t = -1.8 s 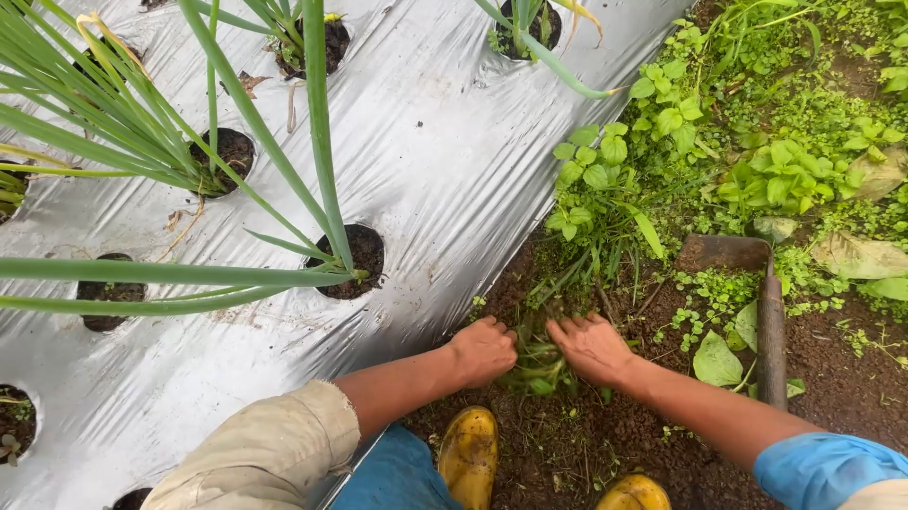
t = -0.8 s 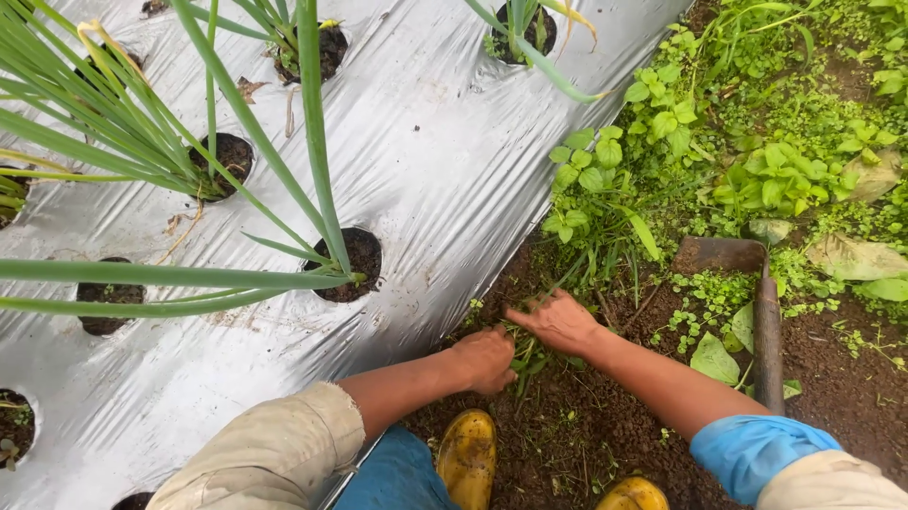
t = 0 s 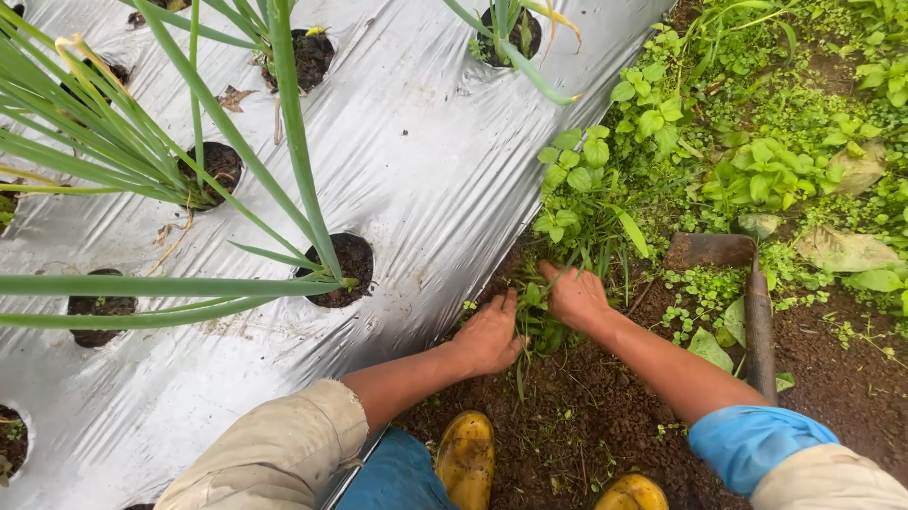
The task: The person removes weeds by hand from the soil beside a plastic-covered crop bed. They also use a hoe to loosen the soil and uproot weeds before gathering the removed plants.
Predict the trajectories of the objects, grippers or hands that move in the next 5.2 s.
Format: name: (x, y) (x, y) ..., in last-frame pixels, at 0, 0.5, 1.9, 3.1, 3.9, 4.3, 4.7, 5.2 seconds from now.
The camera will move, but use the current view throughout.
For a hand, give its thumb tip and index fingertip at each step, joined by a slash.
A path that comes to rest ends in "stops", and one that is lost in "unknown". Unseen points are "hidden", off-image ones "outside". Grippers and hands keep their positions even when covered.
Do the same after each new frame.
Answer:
bunch of grassy weeds: (536, 323) (548, 352) (579, 359) stops
left hand: (524, 343)/(509, 293) (521, 386)/(528, 343) (542, 333)/(537, 310) (556, 321)/(558, 294) stops
right hand: (562, 298)/(546, 273) (564, 318)/(539, 313) (583, 293)/(583, 284) (609, 286)/(613, 255) (598, 360)/(590, 361) (649, 271)/(650, 264) (590, 308)/(586, 283) (629, 322)/(627, 314)

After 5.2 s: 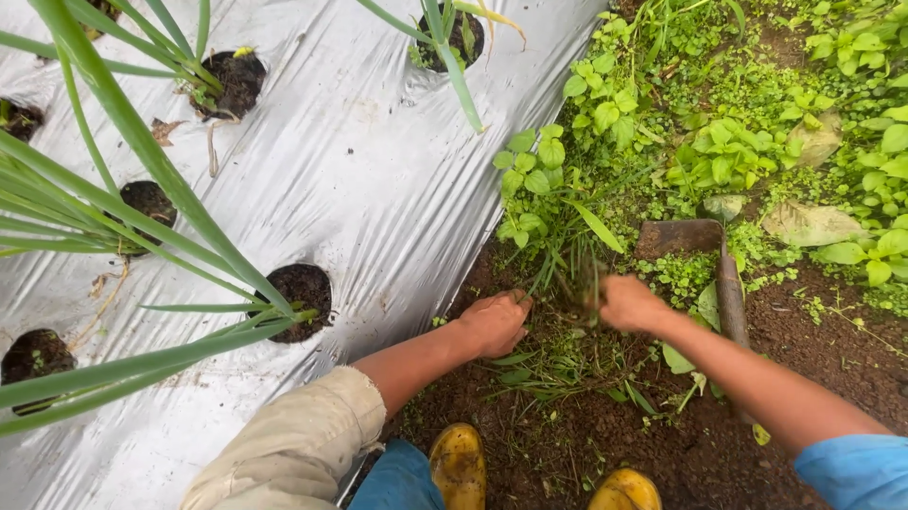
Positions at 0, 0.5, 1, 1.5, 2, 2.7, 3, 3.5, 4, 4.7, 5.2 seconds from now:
left hand: (526, 329)/(526, 300) (526, 331)/(527, 299) (523, 329)/(523, 305) (523, 329)/(523, 303) (523, 326)/(524, 305) (523, 331)/(517, 303) (521, 326)/(517, 300) (515, 335)/(511, 307) (514, 333)/(510, 305) (502, 335)/(490, 332) (518, 324)/(500, 328)
right hand: (603, 320)/(601, 311) (598, 285)/(602, 277) (593, 318)/(589, 281) (570, 277)/(582, 290) (579, 324)/(592, 310) (561, 279)/(561, 276) (562, 282)/(562, 282) (558, 290)/(560, 292) (562, 297)/(570, 302) (515, 318)/(524, 294) (568, 312)/(562, 305)

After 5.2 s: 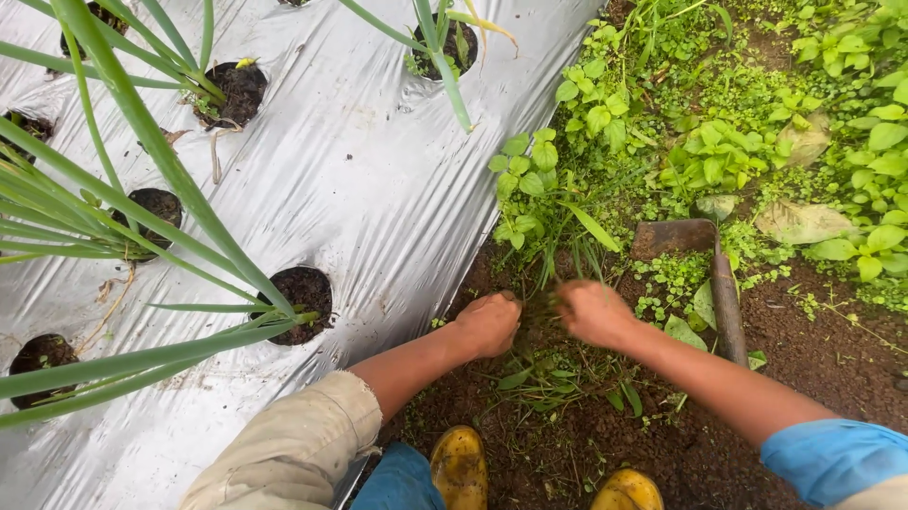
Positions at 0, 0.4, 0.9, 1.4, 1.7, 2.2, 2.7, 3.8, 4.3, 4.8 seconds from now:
small hand hoe with wooden handle: (721, 273) (721, 273) (721, 273) (721, 273) (721, 273) (722, 272) (657, 239) (665, 219) (644, 236) (655, 224)
left hand: (517, 326)/(499, 332) (529, 302)/(531, 272) (530, 315)/(527, 285) (533, 312)/(534, 287) (558, 298)/(557, 279) (593, 242)/(587, 241) (575, 247)/(571, 249) (569, 250)/(564, 251) (566, 264)/(560, 270) (549, 252)/(552, 240)
right hand: (566, 313)/(560, 307) (555, 268)/(555, 265) (574, 248)/(578, 248) (571, 271)/(575, 278) (596, 308)/(578, 272) (704, 311)/(744, 296) (652, 277)/(670, 267) (642, 265)/(658, 262) (632, 279)/(646, 275) (635, 269)/(651, 266)

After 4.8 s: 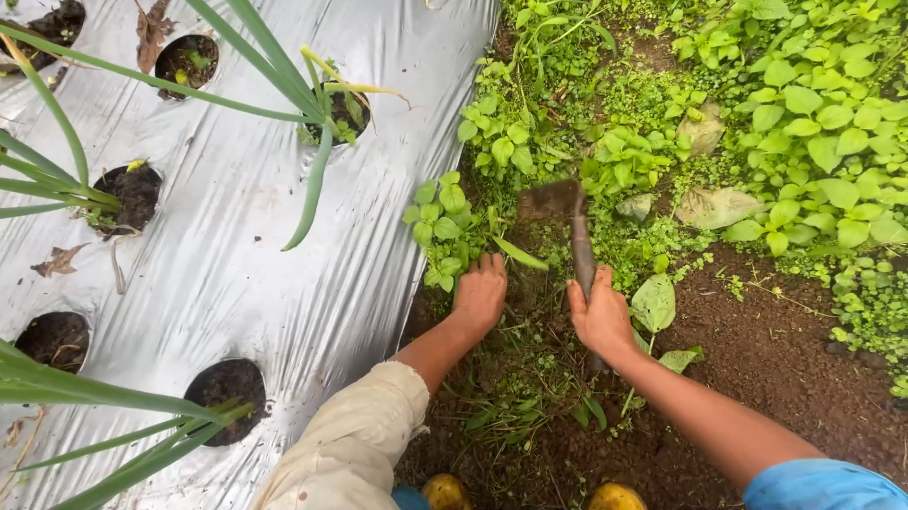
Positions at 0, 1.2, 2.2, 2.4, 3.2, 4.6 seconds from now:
bunch of grassy weeds: (514, 409) (514, 409) (514, 409) (514, 409) (504, 345) (501, 318)
left hand: (493, 282)/(492, 271) (496, 293)/(484, 304) (478, 352)/(472, 357) (479, 354)/(474, 358) (470, 356)/(466, 359) (475, 327)/(477, 314)
right hand: (571, 289)/(587, 281) (562, 287)/(571, 283) (550, 299)/(543, 284) (520, 327)/(488, 316) (533, 349)/(534, 324) (524, 326)/(525, 298)

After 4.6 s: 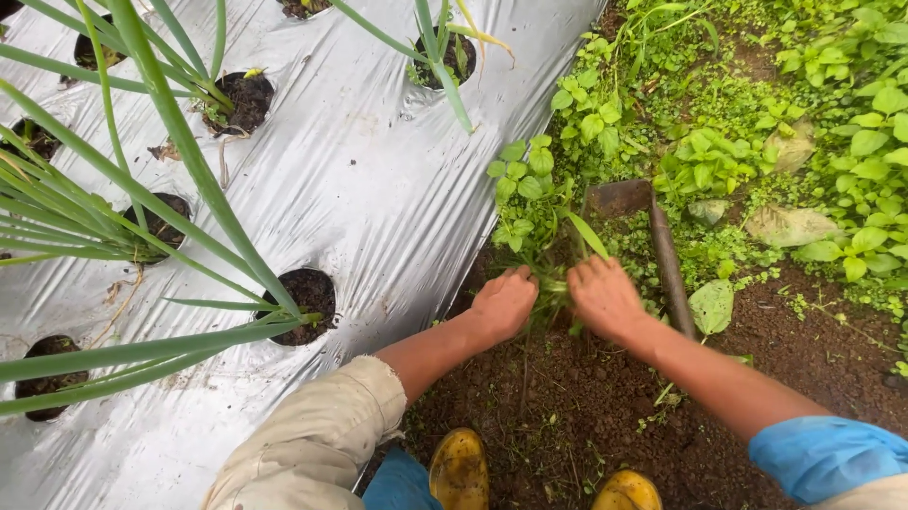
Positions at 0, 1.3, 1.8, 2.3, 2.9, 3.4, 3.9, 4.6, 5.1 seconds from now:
bunch of grassy weeds: (550, 295) (534, 324) (538, 319) (539, 318) (540, 319) (541, 321) (540, 319) (549, 341) (546, 340)
left hand: (524, 298)/(527, 286) (514, 304)/(510, 284) (517, 304)/(510, 283) (513, 310)/(506, 297) (512, 310)/(506, 301) (516, 319)/(508, 305) (516, 328)/(505, 313) (515, 351)/(505, 338) (513, 348)/(499, 336)
right hand: (573, 306)/(578, 280) (512, 238)/(515, 225) (542, 276)/(560, 283) (517, 237)/(527, 213) (523, 252)/(535, 231) (572, 300)/(590, 296) (534, 267)/(550, 261) (536, 284)/(542, 265) (530, 307)/(533, 302)

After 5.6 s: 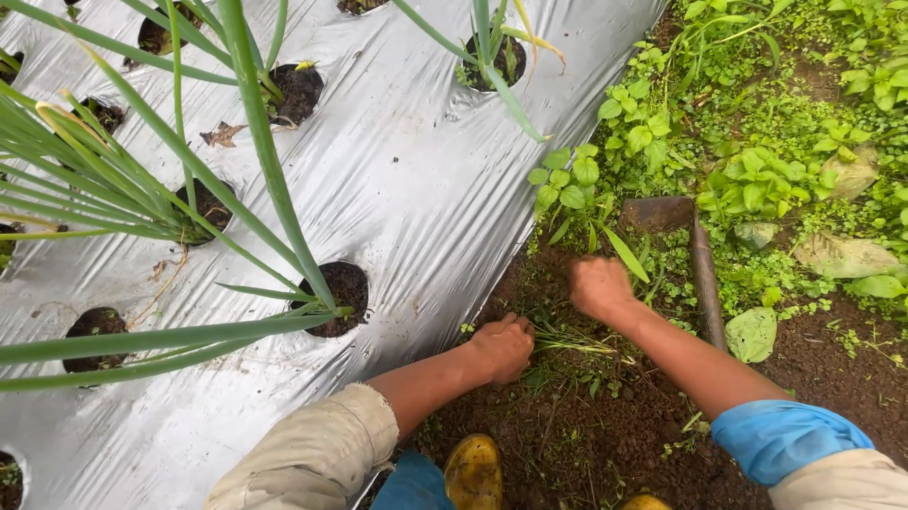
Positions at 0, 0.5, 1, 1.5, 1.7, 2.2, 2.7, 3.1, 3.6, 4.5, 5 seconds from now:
broad-leaved weed plant: (565, 184) (565, 184) (565, 184) (565, 184) (565, 184) (562, 180) (561, 178) (568, 186) (567, 186) (576, 193) (571, 204)
left hand: (533, 361)/(526, 334) (533, 356)/(525, 328) (530, 347)/(518, 322) (527, 327)/(521, 300) (526, 310)/(522, 289) (529, 282)/(526, 266) (536, 262)/(532, 241) (534, 268)/(531, 241) (530, 275)/(527, 238) (549, 246)/(554, 222) (546, 251)/(552, 221)
right hand: (576, 288)/(575, 291) (555, 282)/(561, 283) (539, 284)/(546, 280) (541, 265)/(549, 257) (525, 256)/(537, 244) (539, 229)/(546, 227) (545, 216)/(554, 211) (563, 216)/(562, 211) (565, 222)/(560, 206) (582, 224)/(580, 215) (570, 212)/(572, 207)

